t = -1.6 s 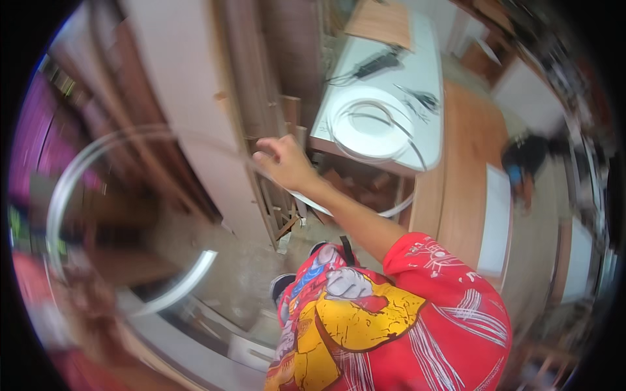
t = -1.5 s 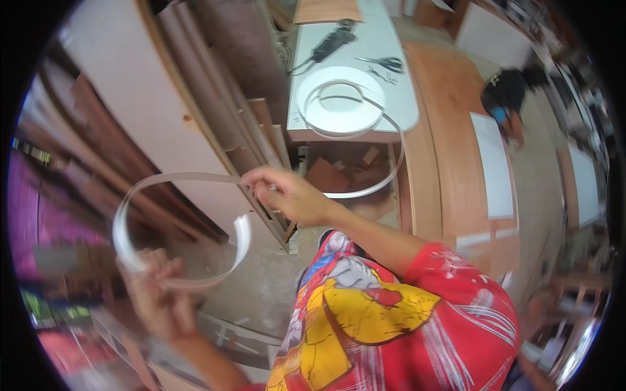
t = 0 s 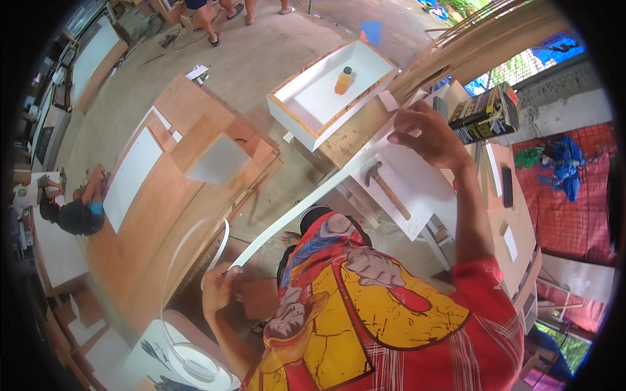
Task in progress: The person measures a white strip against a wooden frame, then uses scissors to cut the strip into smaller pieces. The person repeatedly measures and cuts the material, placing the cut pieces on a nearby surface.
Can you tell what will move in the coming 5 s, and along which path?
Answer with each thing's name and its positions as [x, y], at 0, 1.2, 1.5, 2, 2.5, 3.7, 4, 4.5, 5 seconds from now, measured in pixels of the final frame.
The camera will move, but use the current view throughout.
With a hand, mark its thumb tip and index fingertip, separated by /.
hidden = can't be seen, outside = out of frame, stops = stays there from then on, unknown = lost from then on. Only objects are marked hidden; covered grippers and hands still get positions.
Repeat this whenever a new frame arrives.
white edge banding strip: [313, 197] [326, 113] [342, 108] [351, 96] [348, 99] [338, 99] stops
left hand: [236, 268]/[238, 273] [248, 183]/[251, 185] [280, 159]/[281, 160] [306, 127]/[302, 128] [302, 130]/[300, 132] [285, 139]/[282, 142] [285, 138]/[283, 142] stops
right hand: [392, 139]/[400, 130] [368, 78]/[378, 74] [382, 75]/[385, 74] [385, 73]/[392, 69] [384, 73]/[389, 70] [383, 63]/[388, 65] stops

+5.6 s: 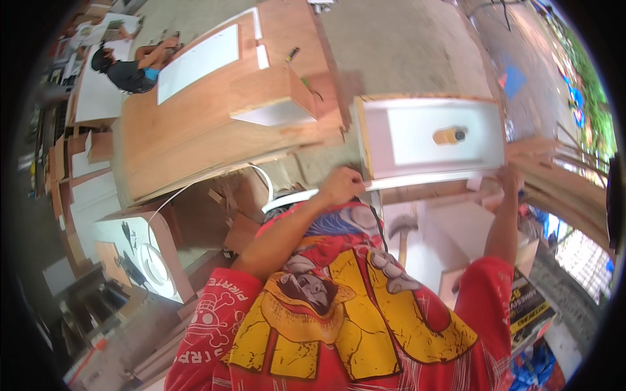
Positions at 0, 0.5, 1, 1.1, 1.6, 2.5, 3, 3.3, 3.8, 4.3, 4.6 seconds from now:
white edge banding strip: [430, 178] [424, 118] [274, 138] [216, 211] [207, 275] [181, 270] [145, 263] [157, 271] [164, 284] [164, 280] [169, 282]
black-handled scissors: [128, 235] [128, 235] [128, 235] [128, 235] [128, 235] [116, 234] [188, 279] [199, 296] [204, 302] stops
left hand: [364, 184]/[358, 185] [288, 179]/[292, 182] [208, 240]/[215, 237] [212, 248]/[218, 246] [212, 274]/[217, 272] [195, 289]/[196, 284] [154, 279]/[158, 279] [163, 290]/[169, 290] [170, 299]/[174, 297] [171, 296]/[176, 293] [174, 295]/[179, 294]

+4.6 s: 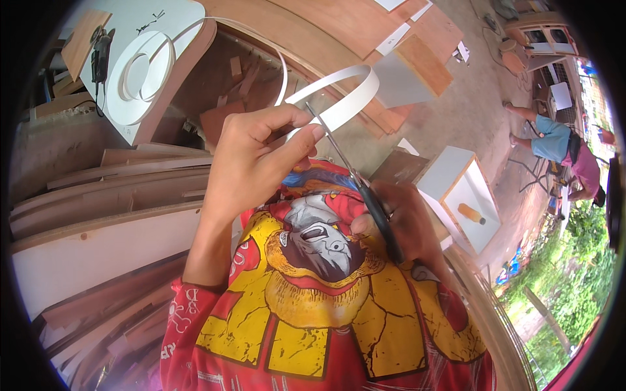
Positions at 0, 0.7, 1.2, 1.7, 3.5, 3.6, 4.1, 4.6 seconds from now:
white edge banding strip: [344, 109] [325, 124] [341, 117] [344, 162] [357, 91] [355, 91] stops
black-handled scissors: [362, 188] [355, 192] [357, 195] [407, 112] [462, 94] [461, 96] [458, 93] [439, 84]
left hand: [315, 131]/[312, 136] [293, 155]/[320, 119] [291, 154]/[327, 133] [327, 169]/[356, 159] [341, 80]/[312, 48] [338, 81]/[309, 52] [340, 81]/[307, 49] [348, 83]/[328, 66]
right hand: [347, 227]/[369, 210] [342, 234]/[370, 216] [347, 239]/[378, 224] [385, 162]/[388, 138] [362, 131]/[387, 129] [361, 132]/[386, 130] [363, 129]/[384, 128] [350, 131]/[373, 119]

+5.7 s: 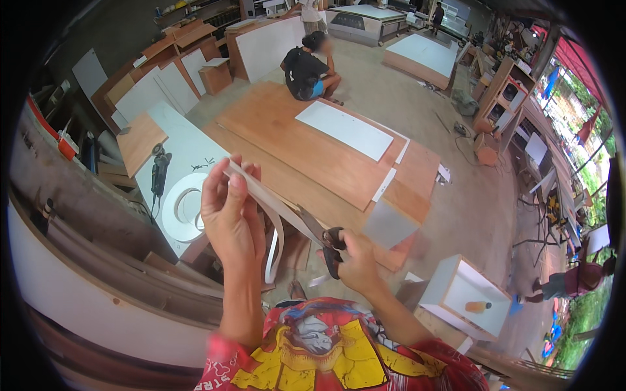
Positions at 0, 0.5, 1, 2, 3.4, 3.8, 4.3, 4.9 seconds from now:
white edge banding strip: [274, 203] [290, 204] [267, 201] [225, 191] [308, 207] [303, 212] [283, 163] [240, 174]
black-handled scissors: [315, 227] [323, 219] [308, 225] [336, 213] [339, 217] [310, 209] [310, 195] [338, 221]
left hand: [232, 176]/[226, 158] [273, 173]/[268, 149] [222, 153]/[217, 135] [105, 106]/[109, 99] [283, 166]/[282, 139] [297, 160]/[287, 145] [238, 43]/[225, 34] [97, 79]/[106, 70]
right hand: [320, 255]/[331, 242] [296, 251]/[311, 225] [292, 258]/[297, 242] [320, 254]/[321, 246] [335, 257]/[331, 237] [290, 252]/[299, 234] [298, 241]/[308, 228] [330, 253]/[330, 236]

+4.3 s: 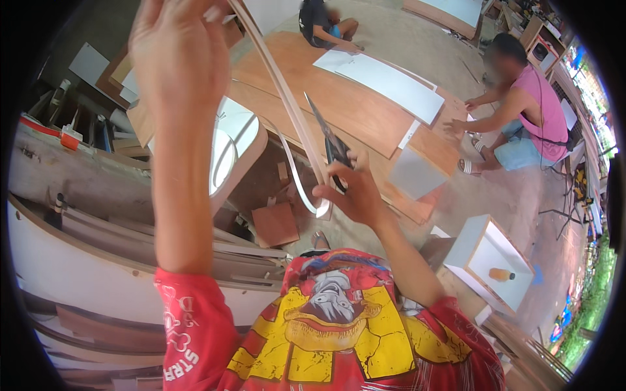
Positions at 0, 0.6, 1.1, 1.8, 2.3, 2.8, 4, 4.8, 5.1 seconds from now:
white edge banding strip: [289, 103] [240, 123] [180, 243] [202, 181] [215, 155] [289, 140] [345, 138] [333, 143] [336, 142]
black-handled scissors: [331, 142] [363, 170] [303, 181] [232, 132] [238, 134] stops
left hand: outside [75, 66]/[84, 54] [117, 241]/[110, 227] [191, 170]/[197, 162] [214, 144]/[223, 131] [275, 162]/[285, 179] [314, 193]/[316, 178] [306, 200]/[310, 184] [306, 197]/[311, 188]
right hand: [316, 195]/[328, 179] [353, 209]/[353, 189] [302, 204]/[296, 181] [217, 139]/[215, 134] [221, 137]/[213, 132] [300, 109]/[302, 111] [360, 105]/[372, 81] [343, 114]/[363, 75] [337, 119]/[329, 108]

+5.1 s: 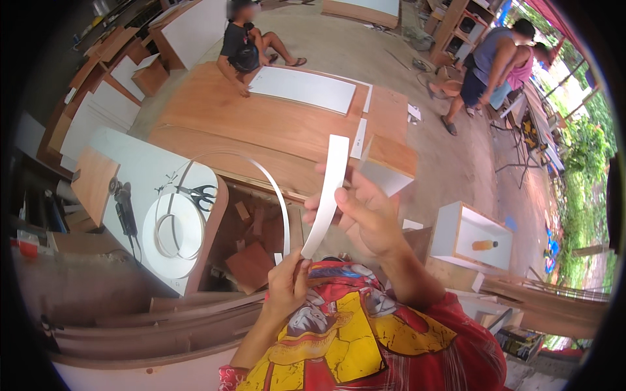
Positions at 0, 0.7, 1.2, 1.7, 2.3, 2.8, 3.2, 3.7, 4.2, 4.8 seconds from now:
white edge banding strip: [328, 203] [353, 182] [291, 214] [256, 267] [209, 281] [200, 283] [180, 301] [171, 295] [171, 294] [197, 307]
black-handled scissors: [197, 195] [197, 195] [197, 195] [197, 195] [197, 195] [197, 195] [196, 196] [211, 190] [220, 274] [229, 299]
left hand: [306, 260]/[308, 250] [301, 261]/[301, 271] [284, 255]/[283, 256] [260, 272]/[242, 271] [221, 285]/[232, 276] [211, 288]/[222, 282] [197, 309]/[205, 303] [179, 304]/[191, 305] [178, 307]/[190, 306] [208, 321]/[220, 320]
right hand: [335, 190]/[317, 173] [411, 56]/[405, 64] [302, 240]/[299, 231] [285, 272]/[292, 274] [256, 286]/[255, 285] [251, 293]/[250, 295] [211, 207]/[210, 204] [220, 200]/[227, 193] [241, 283]/[242, 277] [251, 306]/[259, 294]

